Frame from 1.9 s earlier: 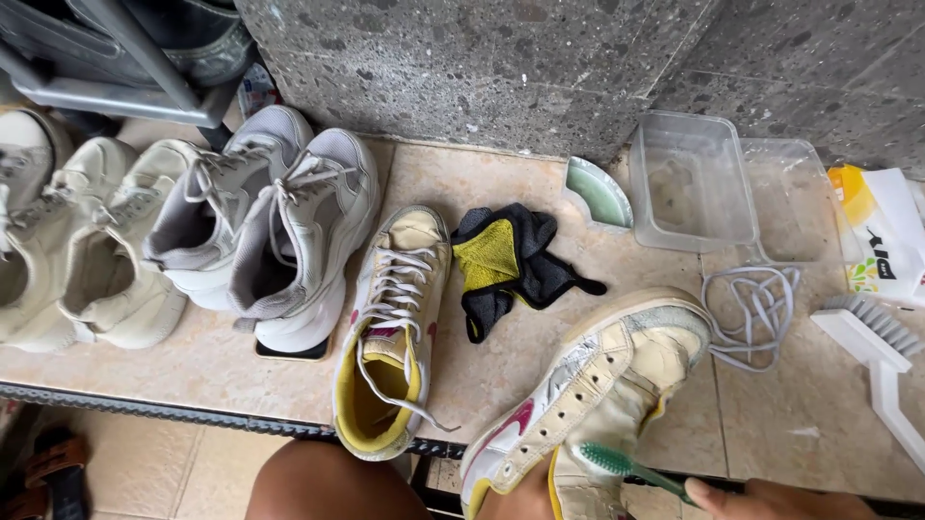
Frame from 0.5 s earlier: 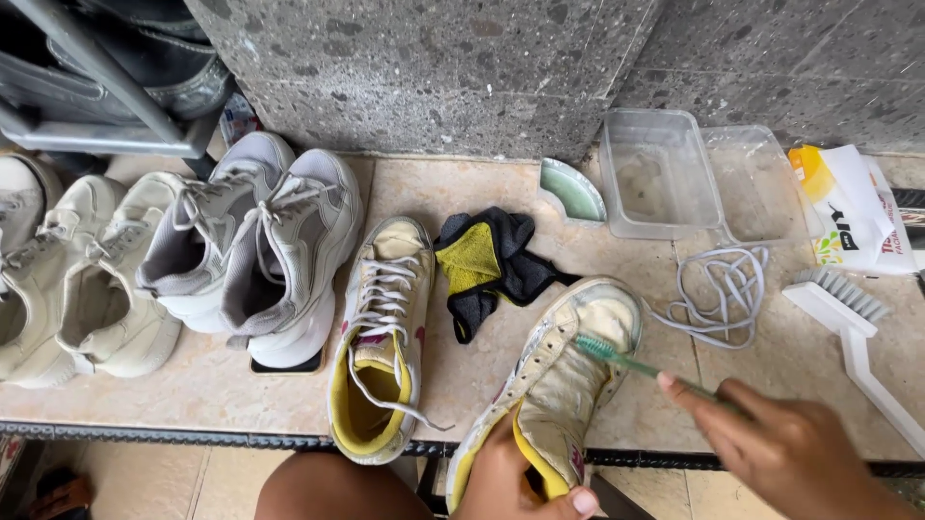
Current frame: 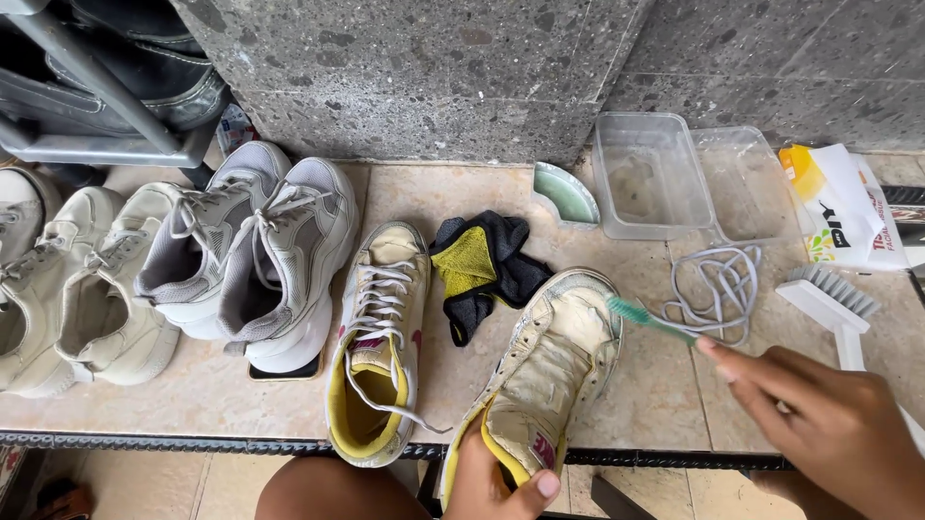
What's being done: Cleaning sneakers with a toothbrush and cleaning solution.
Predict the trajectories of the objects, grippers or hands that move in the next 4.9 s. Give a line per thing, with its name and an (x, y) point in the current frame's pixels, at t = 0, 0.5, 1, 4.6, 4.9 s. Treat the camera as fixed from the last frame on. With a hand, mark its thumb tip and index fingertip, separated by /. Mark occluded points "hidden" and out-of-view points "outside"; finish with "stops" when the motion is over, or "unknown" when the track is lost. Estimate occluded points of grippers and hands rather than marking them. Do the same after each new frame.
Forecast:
green toothbrush: (685, 337) (671, 342) (678, 327) (697, 397) (699, 407)
left hand: (558, 464)/(554, 418) (564, 476)/(557, 389) (547, 474)/(546, 374) unknown
right hand: (737, 375)/(708, 346) (718, 374)/(688, 344) (728, 363)/(703, 328) (750, 429)/(711, 394) (747, 430)/(710, 396)

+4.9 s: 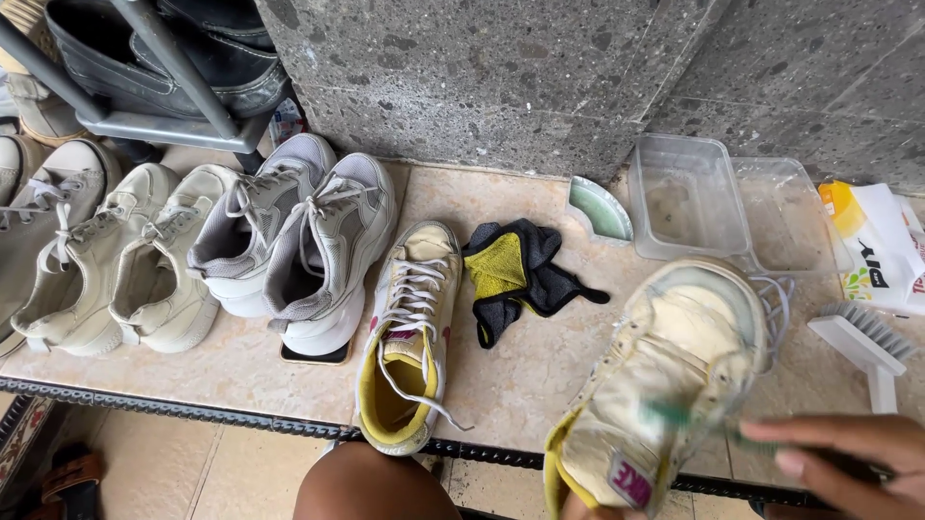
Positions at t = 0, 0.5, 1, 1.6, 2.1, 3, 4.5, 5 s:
unlaced white Nike sneaker: hidden hidden (595, 391) (573, 388) (575, 393) (564, 389) (568, 385) (562, 376)
green toothbrush: (731, 432) (722, 413) (659, 434) (655, 443) (674, 410) (645, 408) (670, 368) (655, 412)
right hand: (782, 461)/(744, 422) (756, 442)/(723, 404) (707, 485)/(679, 436) (688, 463)/(661, 437) (707, 429)/(667, 405) (686, 433)/(645, 409) (715, 405)/(688, 370) (675, 415)/(683, 415)

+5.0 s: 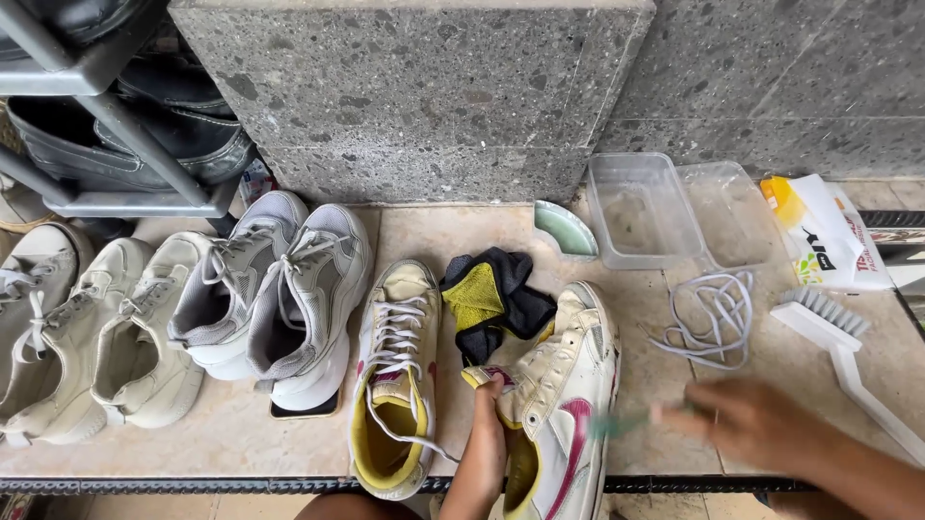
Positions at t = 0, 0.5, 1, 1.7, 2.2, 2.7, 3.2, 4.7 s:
unlaced white Nike sneaker: (556, 397) (558, 399) (567, 383) (571, 382) (568, 389) (592, 406) (588, 413) (577, 426)
green toothbrush: (650, 419) (672, 361) (667, 246) (608, 230) (683, 191) (757, 266) (783, 292) (759, 366)
left hand: (499, 373)/(548, 369) (493, 375)/(534, 366) (499, 371)/(521, 357) (510, 375)/(530, 364) (520, 388)/(531, 373) (517, 443)/(517, 435) (508, 447)/(509, 433) (496, 463)/(500, 423)
right hand: (669, 419)/(677, 418) (703, 374)/(676, 348) (690, 279)/(684, 249) (646, 263)/(628, 253) (702, 238)/(696, 207) (832, 278)/(828, 265) (923, 266)/(916, 251) (848, 307)/(794, 326)

